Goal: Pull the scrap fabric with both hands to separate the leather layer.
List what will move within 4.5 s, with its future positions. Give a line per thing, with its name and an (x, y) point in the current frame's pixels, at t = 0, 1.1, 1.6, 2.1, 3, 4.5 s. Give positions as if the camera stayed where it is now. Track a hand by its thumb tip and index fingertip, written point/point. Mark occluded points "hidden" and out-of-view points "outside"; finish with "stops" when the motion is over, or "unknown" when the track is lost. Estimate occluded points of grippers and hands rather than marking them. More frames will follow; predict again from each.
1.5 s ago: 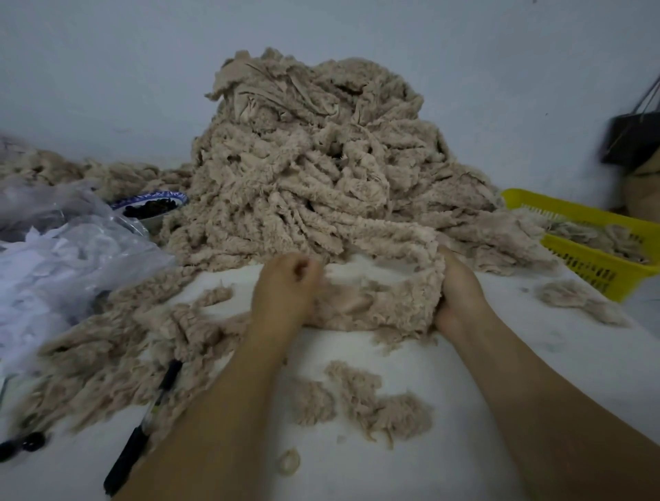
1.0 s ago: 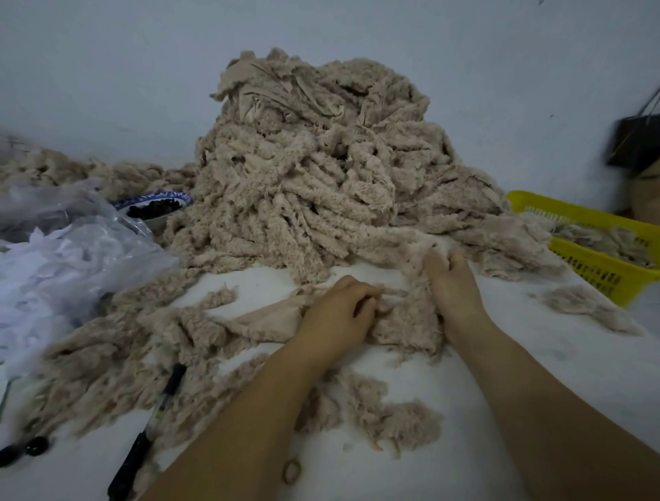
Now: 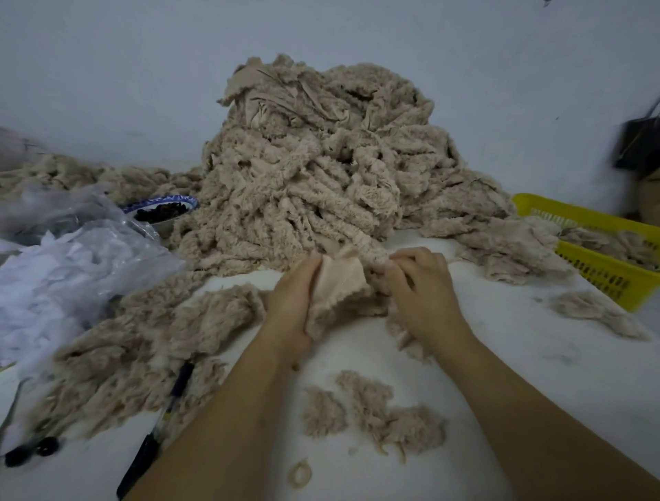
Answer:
beige plush fabric piece: (340, 289) (355, 302) (317, 290) (321, 289) (334, 298) (370, 289)
left hand: (321, 257)/(333, 265) (348, 268)/(343, 274) (278, 246)/(317, 250) (287, 254)/(300, 258) (330, 273)/(352, 271) (369, 273)/(362, 278)
right hand: (392, 263)/(383, 274) (367, 298)/(373, 302) (401, 278)/(401, 279) (428, 267)/(419, 271) (351, 287)/(345, 252) (397, 249)/(388, 274)

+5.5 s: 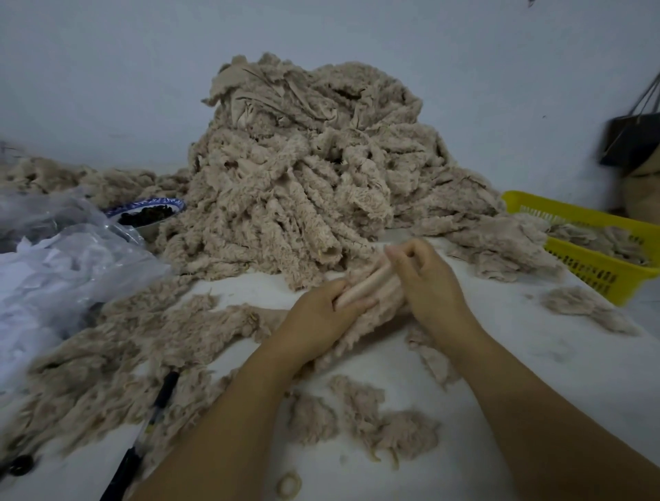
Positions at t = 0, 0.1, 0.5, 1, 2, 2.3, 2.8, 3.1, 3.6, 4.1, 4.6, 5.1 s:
beige plush fabric piece: (369, 297) (373, 295) (373, 288) (314, 288) (357, 289) (351, 295) (341, 286) (329, 303) (346, 290) (360, 292) (324, 286) (319, 276)
left hand: (372, 294)/(356, 310) (360, 296)/(348, 309) (335, 267)/(341, 277) (307, 257)/(317, 249) (338, 249)/(373, 271) (353, 266)/(367, 268) (366, 265)/(364, 263) (270, 263)/(280, 273) (310, 247)/(352, 254) (358, 270)/(360, 264) (295, 255)/(323, 252) (270, 253)/(291, 241)
right hand: (386, 244)/(394, 267) (410, 238)/(411, 264) (426, 233)/(426, 255) (421, 242)/(410, 261) (368, 253)/(366, 254) (348, 269)/(349, 261) (340, 296)/(349, 295) (352, 262)/(377, 287) (385, 252)/(397, 271) (367, 257)/(360, 265) (377, 245)/(365, 227) (350, 282)/(350, 288)

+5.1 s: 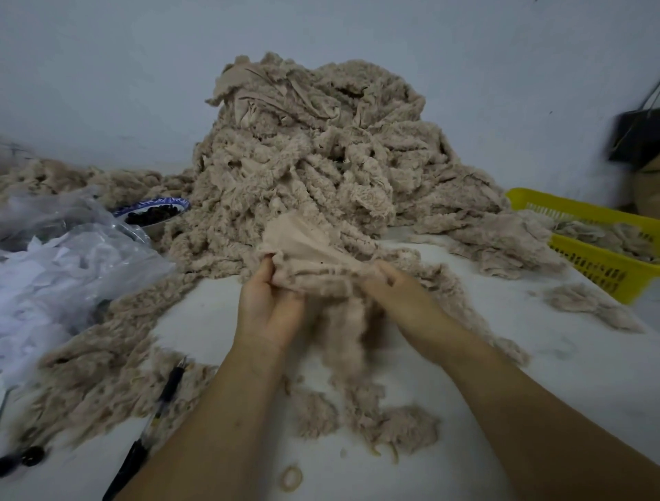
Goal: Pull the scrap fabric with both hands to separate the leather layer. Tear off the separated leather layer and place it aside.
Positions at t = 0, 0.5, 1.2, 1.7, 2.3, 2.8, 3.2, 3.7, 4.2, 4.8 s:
beige plush fabric piece: (320, 274) (369, 292) (321, 286) (348, 299) (486, 243) stops
beige plush fabric piece: hidden hidden hidden hidden hidden (335, 272) (353, 281) (365, 251) (353, 280) (322, 270)
left hand: (273, 251)/(293, 240) (339, 250)/(345, 271) (313, 256)/(334, 255) (313, 236)/(358, 254) (377, 291)/(373, 327) (332, 262)/(348, 269) (350, 292)/(355, 306) (308, 278)/(317, 260) (328, 257)/(341, 269) (301, 273)/(313, 270)
right hand: (352, 281)/(352, 286) (379, 257)/(374, 239) (380, 248)/(369, 250) (328, 301)/(339, 280) (403, 279)/(410, 260) (329, 304)/(354, 316) (359, 262)/(361, 286) (435, 253)/(427, 248) (352, 265)/(345, 270) (308, 339)/(337, 350)

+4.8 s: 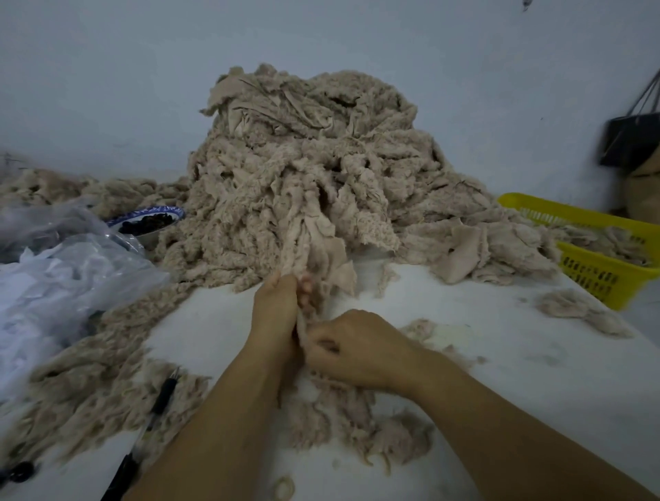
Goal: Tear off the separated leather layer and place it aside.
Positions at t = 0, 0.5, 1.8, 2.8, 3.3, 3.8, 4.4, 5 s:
beige plush fabric piece: (315, 279) (373, 294) (385, 287) (340, 271) (308, 291) (304, 292) (369, 286) (477, 230)
left hand: (294, 281)/(306, 279) (385, 336)/(379, 355) (345, 288)/(352, 286) (328, 270)/(325, 244) (274, 262)/(276, 244) (291, 254)/(296, 262) (340, 260)/(347, 253) (309, 275)/(303, 279)
right hand: (300, 347)/(329, 358) (378, 261)/(364, 270) (444, 255)/(427, 275) (335, 283)/(353, 298) (381, 252)/(385, 305) (350, 273)/(352, 289) (381, 244)/(355, 254) (456, 233)/(422, 244)

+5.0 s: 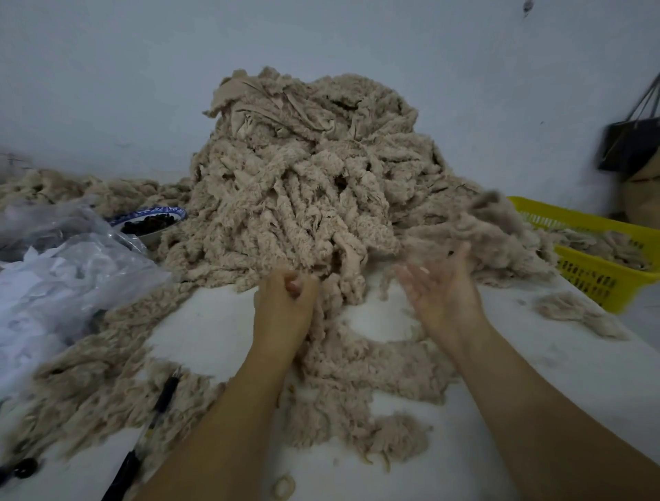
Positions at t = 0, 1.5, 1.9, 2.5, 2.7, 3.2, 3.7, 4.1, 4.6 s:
beige plush fabric piece: (476, 232) (486, 252) stops
beige plush fabric piece: hidden (290, 257) (342, 299) (359, 296) (346, 301) (355, 297) (378, 278) (326, 278) (327, 267)
left hand: (310, 275)/(304, 279) (292, 255)/(283, 265) (329, 262)/(352, 260) (352, 275)/(352, 268) (314, 261)/(333, 268) (325, 259)/(349, 264) (339, 307)/(342, 310) (303, 262)/(312, 249) (289, 262)/(303, 258)
right hand: (456, 235)/(422, 246) (423, 253)/(412, 276) (348, 269)/(341, 275) (365, 272)/(348, 303) (368, 274)/(365, 301) (377, 271)/(360, 267) (417, 254)/(407, 252) (345, 277)/(335, 278) (366, 270)/(365, 269)

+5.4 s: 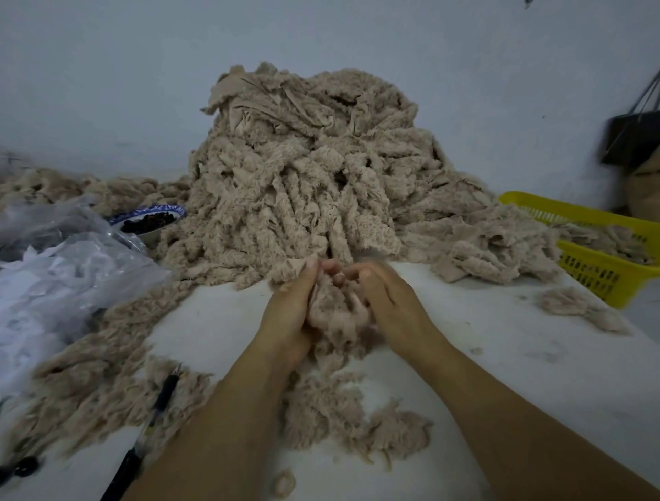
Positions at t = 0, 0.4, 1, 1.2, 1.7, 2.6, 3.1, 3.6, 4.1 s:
beige plush fabric piece: (335, 305) (312, 300) (320, 281) (321, 280) (269, 286) (348, 274) (473, 228) (477, 250) (477, 250)
beige furry scrap strip: hidden hidden hidden hidden hidden (354, 334) (366, 295) (347, 270) (356, 254)
left hand: (320, 260)/(341, 268) (277, 252)/(314, 250) (335, 264)/(342, 269) (319, 254)/(334, 268) (256, 271)/(267, 266) (327, 276)/(342, 266) (378, 310)/(369, 333) (332, 258)/(355, 285) (393, 303)/(387, 322)
right hand: (359, 266)/(342, 276) (309, 329)/(324, 312) (355, 263)/(335, 277) (349, 266)/(333, 273) (391, 233)/(368, 242) (357, 268)/(339, 272) (419, 247)/(410, 253) (344, 294)/(352, 301) (366, 257)/(354, 281)

